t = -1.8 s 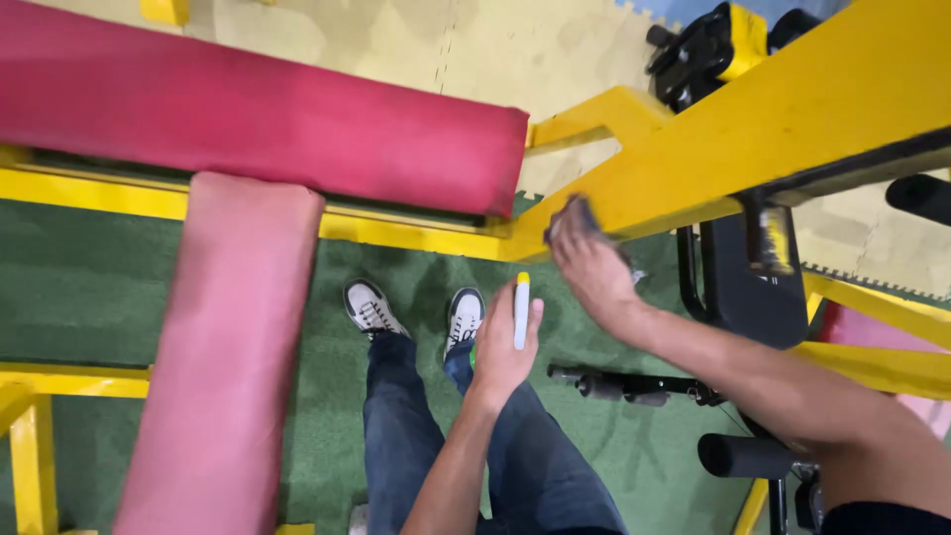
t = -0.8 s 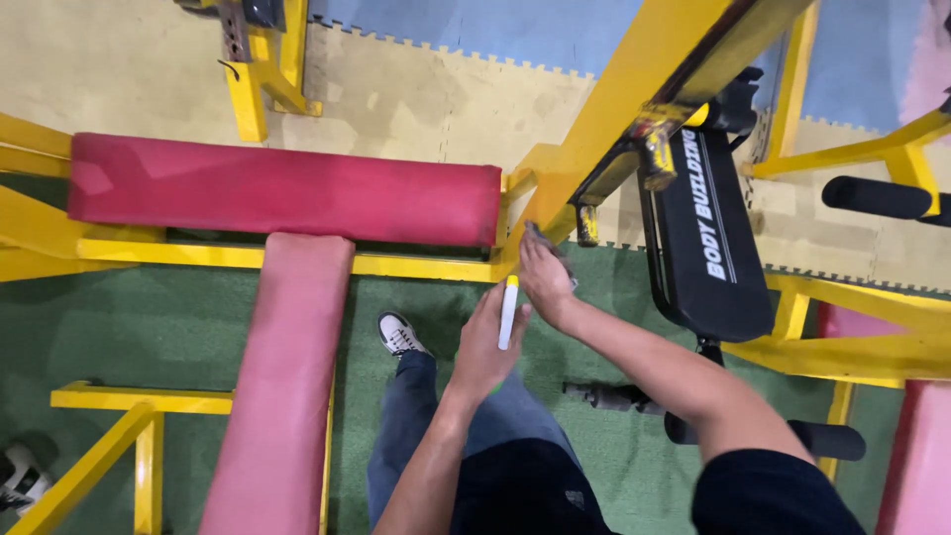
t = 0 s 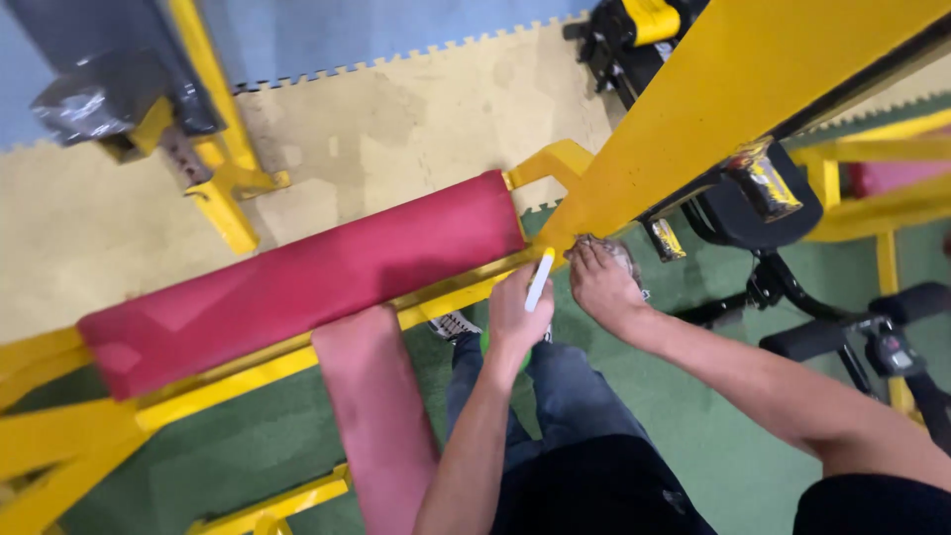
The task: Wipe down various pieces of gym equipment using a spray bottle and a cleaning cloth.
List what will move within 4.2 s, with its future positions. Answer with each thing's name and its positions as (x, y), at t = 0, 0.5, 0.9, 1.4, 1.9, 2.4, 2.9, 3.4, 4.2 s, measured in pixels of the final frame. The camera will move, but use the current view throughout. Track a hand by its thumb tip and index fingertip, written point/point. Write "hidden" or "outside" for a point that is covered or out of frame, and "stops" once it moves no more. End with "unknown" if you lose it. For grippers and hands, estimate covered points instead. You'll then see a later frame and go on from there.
green spray bottle with white and yellow nozzle: (533, 291) (514, 229) (498, 233) (487, 237) (472, 241) (454, 258) (432, 258) (442, 272) (545, 336)
purple and white cleaning cloth: (612, 256) (556, 180) (556, 166) (532, 179) (542, 173) (468, 192) (436, 197) (475, 246) (634, 282)
left hand: (546, 281)/(543, 266) (515, 224)/(523, 203) (500, 226)/(499, 197) (491, 230)/(493, 210) (479, 238)/(478, 225) (459, 252)/(454, 236) (438, 249)/(433, 240) (451, 259)/(439, 247) (562, 329)/(552, 295)
right hand: (586, 283)/(576, 255) (557, 227)/(543, 191) (531, 162)/(542, 134) (514, 188)/(516, 167) (517, 183)/(520, 156) (466, 213)/(470, 188) (424, 207)/(424, 204) (493, 256)/(477, 236) (648, 273)/(637, 275)

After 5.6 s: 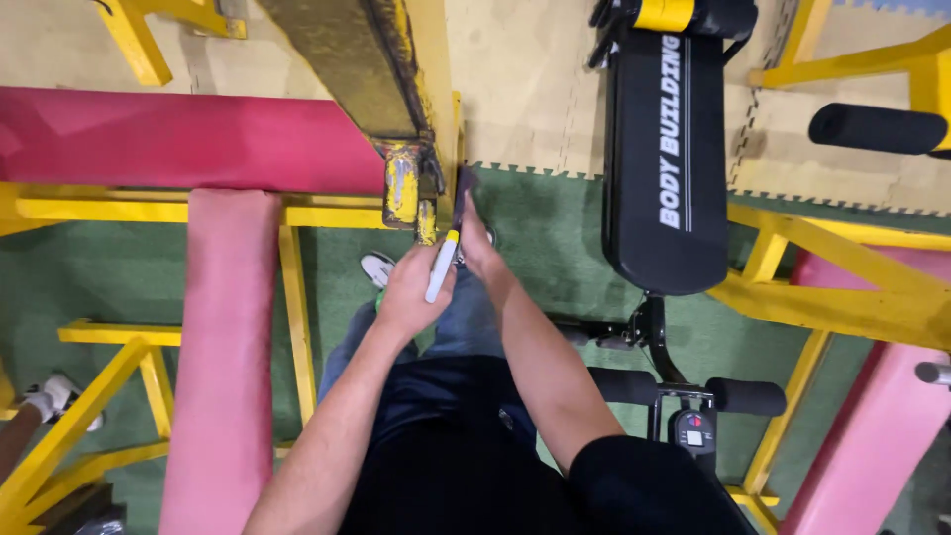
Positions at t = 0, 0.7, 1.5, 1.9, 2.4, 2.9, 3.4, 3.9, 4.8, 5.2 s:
green spray bottle with white and yellow nozzle: (438, 275) (399, 345) (337, 390) (347, 335) (337, 328) (359, 332) (421, 320) (438, 322) (457, 286) (502, 259)
purple and white cleaning cloth: (464, 193) (437, 232) (441, 248) (549, 180) (376, 223) (403, 201) (497, 105) (482, 152) (480, 100) (502, 186)
left hand: (450, 269)/(446, 243) (414, 340)/(414, 313) (358, 386)/(347, 347) (365, 325)/(371, 303) (357, 316)/(364, 282) (389, 307)/(382, 274) (447, 308)/(452, 282) (454, 309)/(459, 281) (468, 281)/(463, 262) (518, 254)/(514, 220)
right hand: (466, 194)/(446, 188) (434, 220)/(459, 177) (432, 251)/(443, 231) (546, 194)/(550, 156) (398, 278)/(335, 236) (427, 253)/(408, 227) (541, 45)/outside (481, 155)/(452, 155) (481, 88)/(467, 50) (508, 181)/(493, 165)

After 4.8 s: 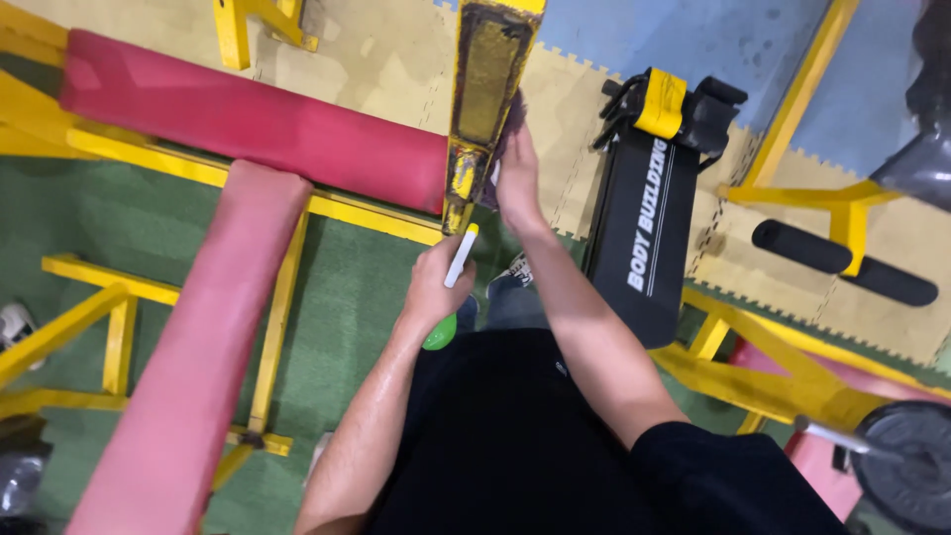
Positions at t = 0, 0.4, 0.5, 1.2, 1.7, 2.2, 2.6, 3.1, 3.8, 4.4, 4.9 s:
green spray bottle with white and yellow nozzle: (458, 266) (496, 254) (519, 253) (535, 304) (534, 397) (562, 499) outside (555, 514) (562, 503) (591, 457) (605, 444)
purple and white cleaning cloth: (505, 141) (503, 211) (547, 212) (584, 328) (566, 439) outside outside (571, 491) (566, 512) (575, 481) (577, 497)
left hand: (467, 264)/(466, 250) (509, 252)/(510, 229) (532, 253)/(536, 232) (544, 312)/(563, 303) (535, 403)/(557, 400) (559, 505)/(572, 504) outside (552, 520)/(560, 513) (563, 504)/(572, 503) (593, 458)/(602, 462) (607, 446)/(613, 450)
right hand: (508, 132)/(504, 106) (508, 209)/(499, 194) (545, 207)/(543, 184) (582, 325)/(606, 325) (554, 444)/(573, 436) outside outside/(573, 534) (561, 500)/(576, 497) (550, 531)/(568, 529) (575, 454)/(593, 464) (568, 492)/(588, 494)

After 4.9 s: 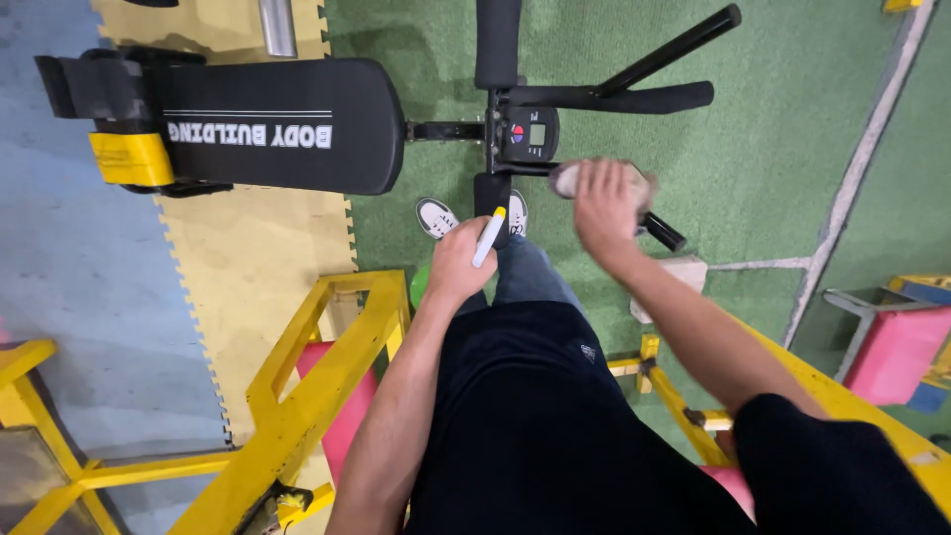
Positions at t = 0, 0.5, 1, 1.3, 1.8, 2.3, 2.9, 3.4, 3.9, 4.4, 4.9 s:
green spray bottle with white and yellow nozzle: (484, 245) (481, 250) (489, 219) (480, 229) (500, 215) (528, 217) (537, 226) (527, 227) (517, 229) (570, 201) (621, 179)
purple and white cleaning cloth: (597, 181) (490, 186) (546, 139) (536, 120) (539, 119) (527, 127) (551, 142) (543, 126) (530, 128) (624, 82) (586, 98)
left hand: (485, 246)/(493, 223) (481, 253)/(488, 226) (490, 222)/(500, 192) (480, 231)/(487, 201) (502, 216)/(498, 186) (531, 215)/(517, 188) (539, 225)/(524, 198) (528, 226)/(518, 197) (519, 227)/(514, 193) (572, 201)/(572, 164) (623, 177)/(611, 145)
right hand: (591, 198)/(592, 164) (505, 201)/(493, 172) (545, 164)/(520, 126) (507, 151)/(505, 107) (529, 153)/(510, 119) (540, 158)/(515, 125) (570, 167)/(538, 145) (559, 161)/(531, 134) (538, 144)/(530, 107) (623, 126)/(593, 74) (591, 100)/(601, 96)

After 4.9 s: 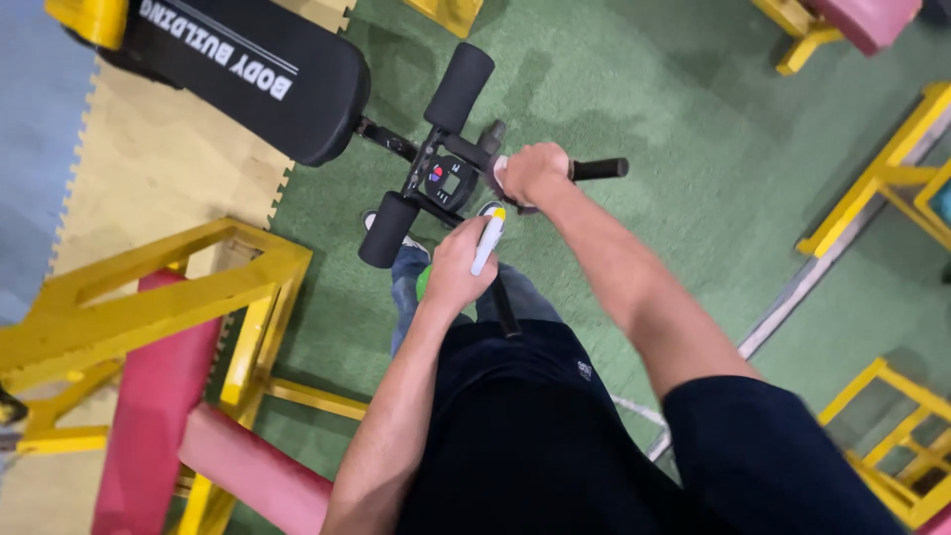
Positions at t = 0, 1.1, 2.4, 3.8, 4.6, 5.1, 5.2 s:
green spray bottle with white and yellow nozzle: (484, 250) (459, 244) (349, 244) (359, 173) (292, 147) (302, 157) (301, 158)
purple and white cleaning cloth: (508, 174) (579, 173) (444, 142) (392, 79) (393, 140) (411, 148) (407, 145)
left hand: (487, 248)/(490, 217) (458, 244)/(464, 217) (351, 243)/(351, 216) (353, 178)/(362, 171) (293, 144)/(306, 124) (302, 155)/(315, 134) (302, 159)/(315, 137)
right hand: (510, 177)/(522, 180) (590, 184)/(599, 178) (402, 162)/(411, 145) (392, 96)/(402, 82) (376, 144)/(384, 123) (388, 152)/(407, 135) (386, 155)/(398, 125)

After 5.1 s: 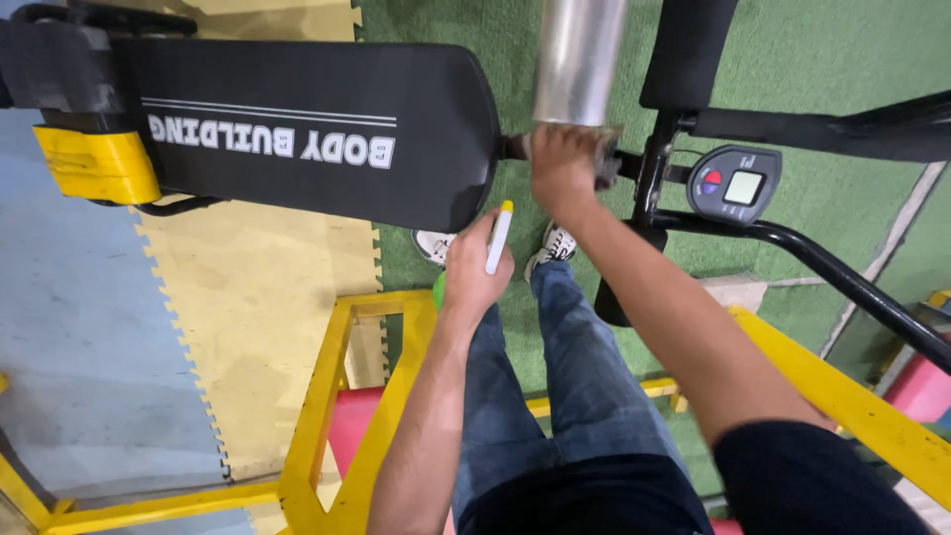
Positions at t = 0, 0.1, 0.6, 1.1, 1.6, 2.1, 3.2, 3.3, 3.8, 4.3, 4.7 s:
green spray bottle with white and yellow nozzle: (496, 245) (496, 247) (494, 261) (502, 262) (556, 274) (585, 312) (750, 358) (754, 340) (736, 290) (670, 248) (644, 209)
purple and white cleaning cloth: (572, 149) (576, 150) (555, 150) (521, 200) (602, 192) (643, 224) (730, 254) (731, 243) (690, 199) (635, 157) (624, 146)
left hand: (497, 243)/(497, 207) (499, 248)/(498, 211) (498, 260)/(497, 225) (508, 256)/(505, 226) (556, 273)/(555, 240) (586, 312)/(571, 281) (747, 354)/(718, 340) (755, 339)/(726, 325) (736, 288)/(712, 284) (668, 247)/(660, 243) (642, 211)/(640, 206)
right hand: (545, 167)/(557, 133) (550, 174)/(553, 129) (541, 177)/(537, 128) (516, 228)/(520, 183) (592, 219)/(579, 221) (645, 215)/(636, 190) (740, 250)/(713, 236) (739, 240)/(714, 227) (694, 195)/(665, 186) (639, 152)/(620, 145) (636, 138)/(619, 144)

